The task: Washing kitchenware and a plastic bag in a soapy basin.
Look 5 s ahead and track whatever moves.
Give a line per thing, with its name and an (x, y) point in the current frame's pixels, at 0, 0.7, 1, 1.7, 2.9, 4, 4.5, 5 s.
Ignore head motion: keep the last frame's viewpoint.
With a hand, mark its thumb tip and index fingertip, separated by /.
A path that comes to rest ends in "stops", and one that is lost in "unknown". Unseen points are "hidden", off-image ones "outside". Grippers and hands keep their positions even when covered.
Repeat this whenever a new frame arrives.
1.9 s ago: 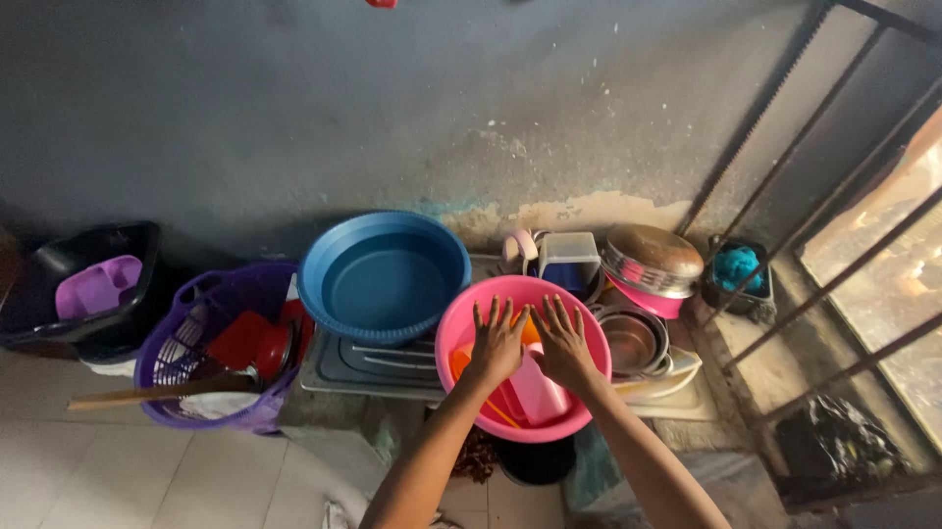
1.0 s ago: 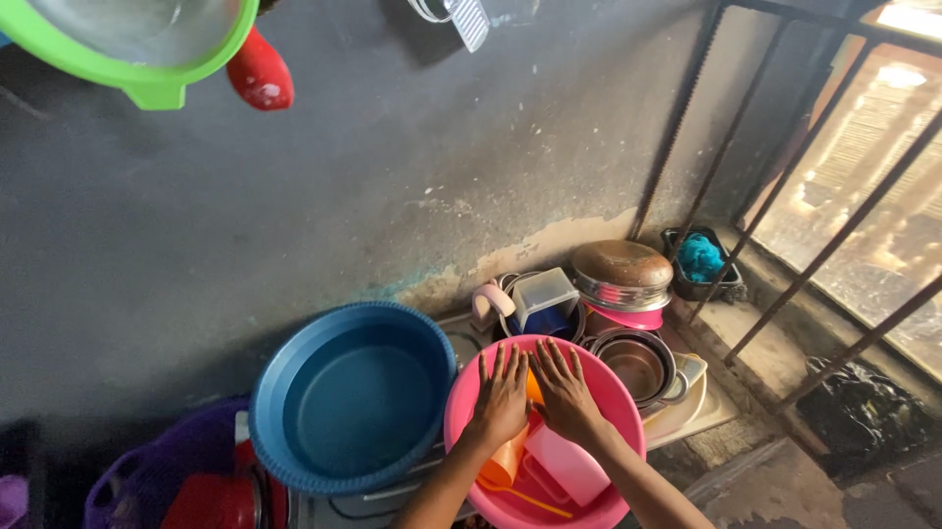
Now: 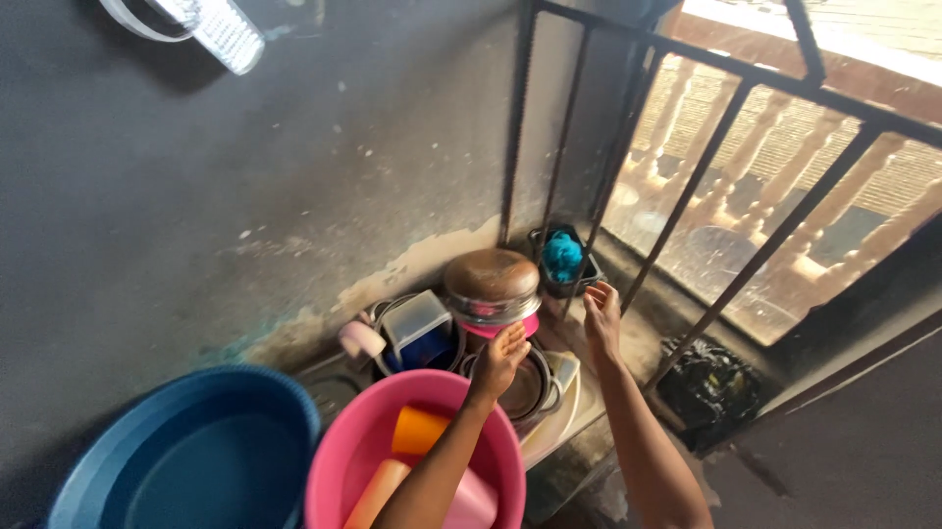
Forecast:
teal net sponge: (562, 256) (549, 265) (565, 258) (590, 293) (413, 426) (385, 432) stops
black plastic bag: (708, 388) (708, 388) (708, 388) (708, 388) (708, 388) (708, 388) (668, 371) (634, 410)
left hand: (529, 343)/(523, 322) (538, 332)/(534, 316) (539, 332)/(535, 318) (548, 355)/(541, 331) (377, 466)/(372, 443) (604, 423)/(602, 379) (618, 431)/(612, 391) (573, 392)/(583, 412)
right hand: (586, 292)/(596, 281) (556, 271)/(554, 263) (594, 256)/(597, 236) (602, 299)/(607, 269) (393, 493)/(374, 470) (682, 382)/(699, 370) (679, 389)/(697, 364) (645, 409)/(650, 383)

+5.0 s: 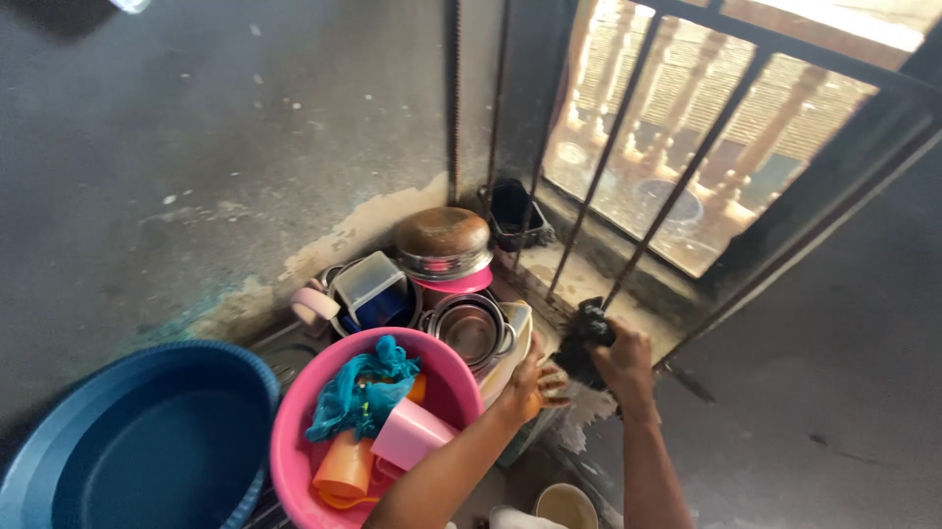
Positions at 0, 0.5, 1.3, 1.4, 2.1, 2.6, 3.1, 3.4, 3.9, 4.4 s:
black plastic bag: (584, 342) (376, 346) (304, 409) (314, 404) (311, 396) (297, 394) (293, 386) (319, 393) (263, 394) (256, 394)
left hand: (532, 334)/(543, 353) (329, 367)/(372, 336) (263, 415)/(292, 379) (266, 412)/(294, 377) (254, 424)/(286, 380) (239, 423)/(275, 376) (242, 420)/(266, 378) (275, 401)/(298, 372) (213, 416)/(228, 384) (197, 420)/(221, 381)
right hand: (594, 340)/(598, 317) (380, 415)/(355, 368) (324, 376)/(313, 347) (318, 396)/(297, 373) (313, 420)/(290, 413) (303, 398)/(292, 394) (300, 389)/(293, 384) (323, 383)/(316, 382) (349, 382)/(338, 384) (373, 404)/(364, 392)

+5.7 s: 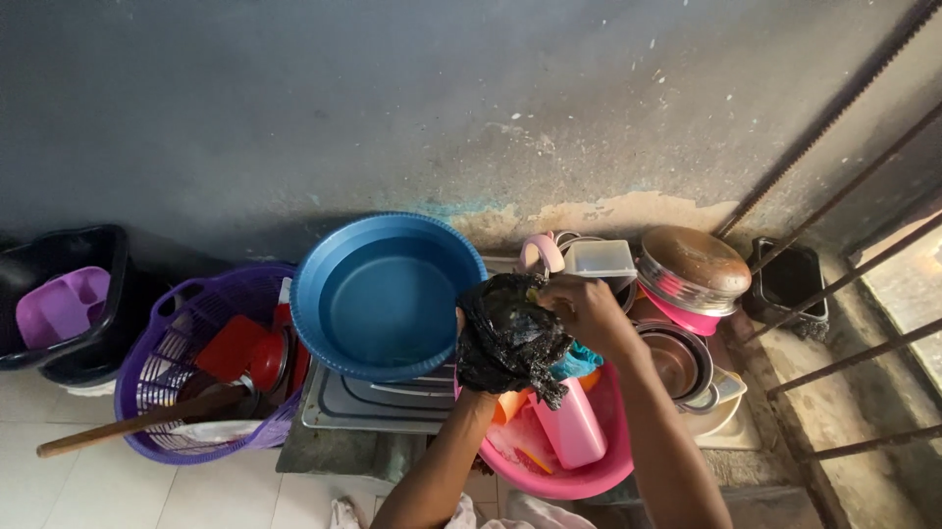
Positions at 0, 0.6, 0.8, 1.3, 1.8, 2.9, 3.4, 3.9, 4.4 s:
black plastic bag: (509, 335) (507, 344) (507, 345) (515, 343) (508, 341) (516, 346) (490, 313) (489, 317) (496, 330)
left hand: (455, 306)/(506, 284) (459, 314)/(503, 296) (460, 315)/(504, 303) (458, 312)/(506, 295) (463, 309)/(508, 288) (494, 311)/(521, 301) (450, 283)/(481, 267) (448, 288)/(481, 273) (455, 296)/(492, 281)
right hand: (554, 307)/(536, 297) (522, 335)/(516, 320) (531, 330)/(515, 310) (534, 329)/(517, 308) (531, 346)/(519, 339) (530, 338)/(521, 330) (549, 395)/(539, 396) (537, 447)/(522, 426) (534, 435)/(525, 431)

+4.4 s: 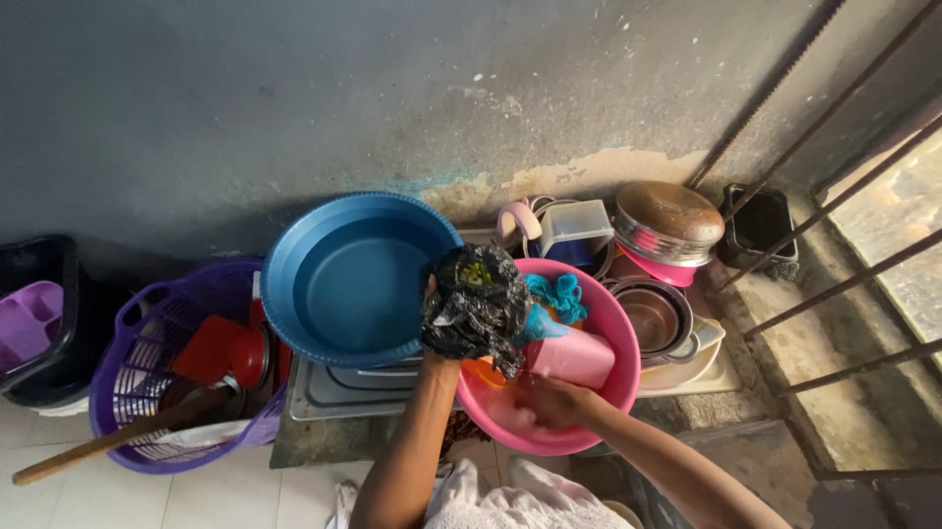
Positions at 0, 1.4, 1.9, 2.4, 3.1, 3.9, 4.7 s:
black plastic bag: (475, 304) (496, 326) (495, 313) (504, 323) (508, 327) (478, 300) (483, 307)
left hand: (430, 273)/(468, 255) (458, 289)/(495, 275) (454, 285)/(492, 273) (464, 287)/(501, 277) (470, 297)/(508, 278) (422, 276)/(468, 255) (425, 284)/(464, 255)
right hand: (521, 404)/(512, 401) (522, 328)/(502, 324) (511, 316)/(503, 306) (521, 319)/(515, 309) (533, 317)/(534, 316) (549, 306)/(546, 299) (547, 379)/(546, 380)

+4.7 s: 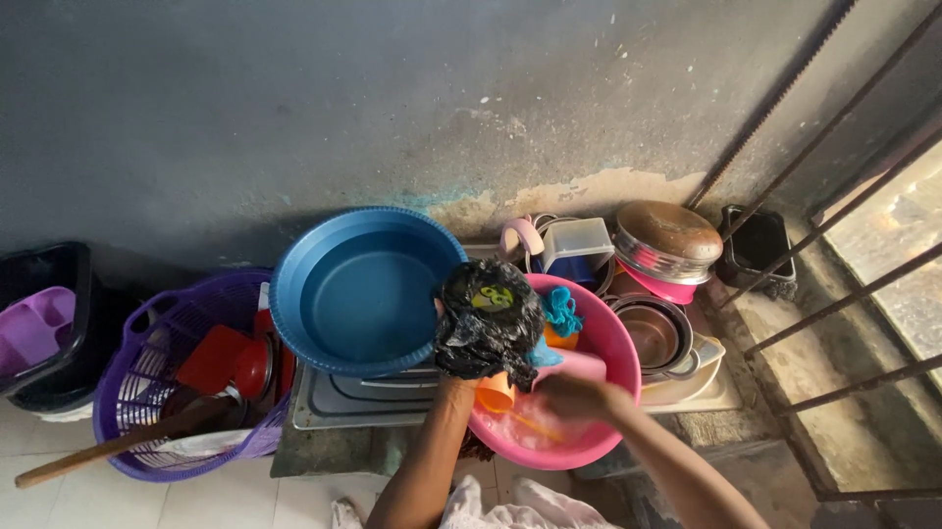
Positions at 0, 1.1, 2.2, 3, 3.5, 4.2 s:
black plastic bag: (489, 322) (502, 335) (478, 296) (592, 299) (763, 365) (883, 396)
left hand: (432, 299)/(471, 270) (472, 316)/(507, 310) (436, 273)/(469, 252) (550, 278)/(584, 268) (727, 379)/(716, 348) (854, 423)/(818, 413)
right hand: (551, 395)/(550, 395) (522, 336)/(515, 328) (560, 360)/(560, 360) (618, 343)/(642, 284) (783, 399)/(802, 366) (868, 430)/(897, 419)

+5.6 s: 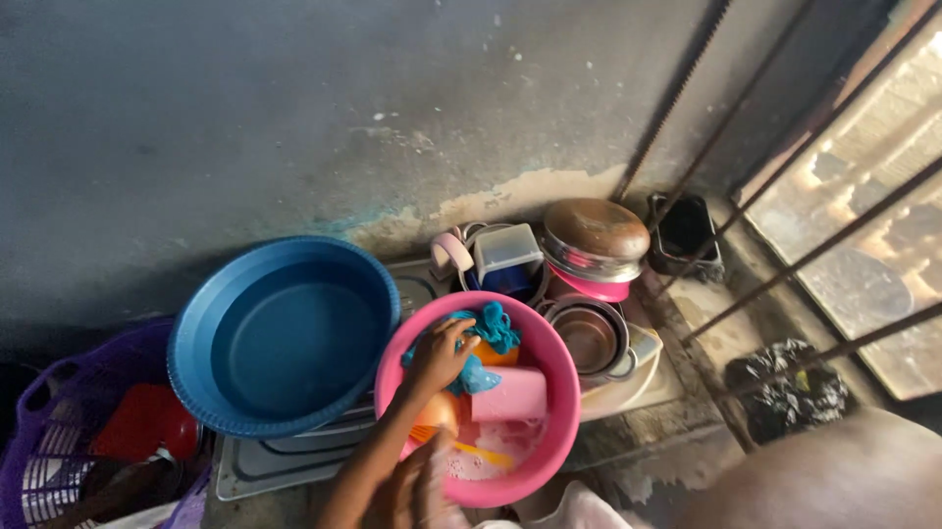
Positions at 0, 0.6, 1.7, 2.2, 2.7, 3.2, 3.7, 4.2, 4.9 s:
teal net sponge: (477, 344) (457, 354) (461, 354) (484, 438) (461, 424) (506, 387) (492, 387) (476, 444) (505, 450)
left hand: (478, 339)/(471, 322) (457, 337)/(450, 315) (450, 352)/(441, 323) (420, 347)/(424, 334) (423, 345)/(424, 337) (422, 342)/(421, 336) (424, 344)/(424, 337) (424, 349)/(423, 342) (434, 358)/(433, 351)
right hand: (500, 385)/(487, 361) (489, 355)/(470, 308) (459, 334)/(459, 320) (507, 449)/(491, 433) (487, 447)/(466, 426) (516, 352)/(507, 355) (500, 356)/(503, 345) (505, 448)/(483, 412) (520, 441)/(494, 404)

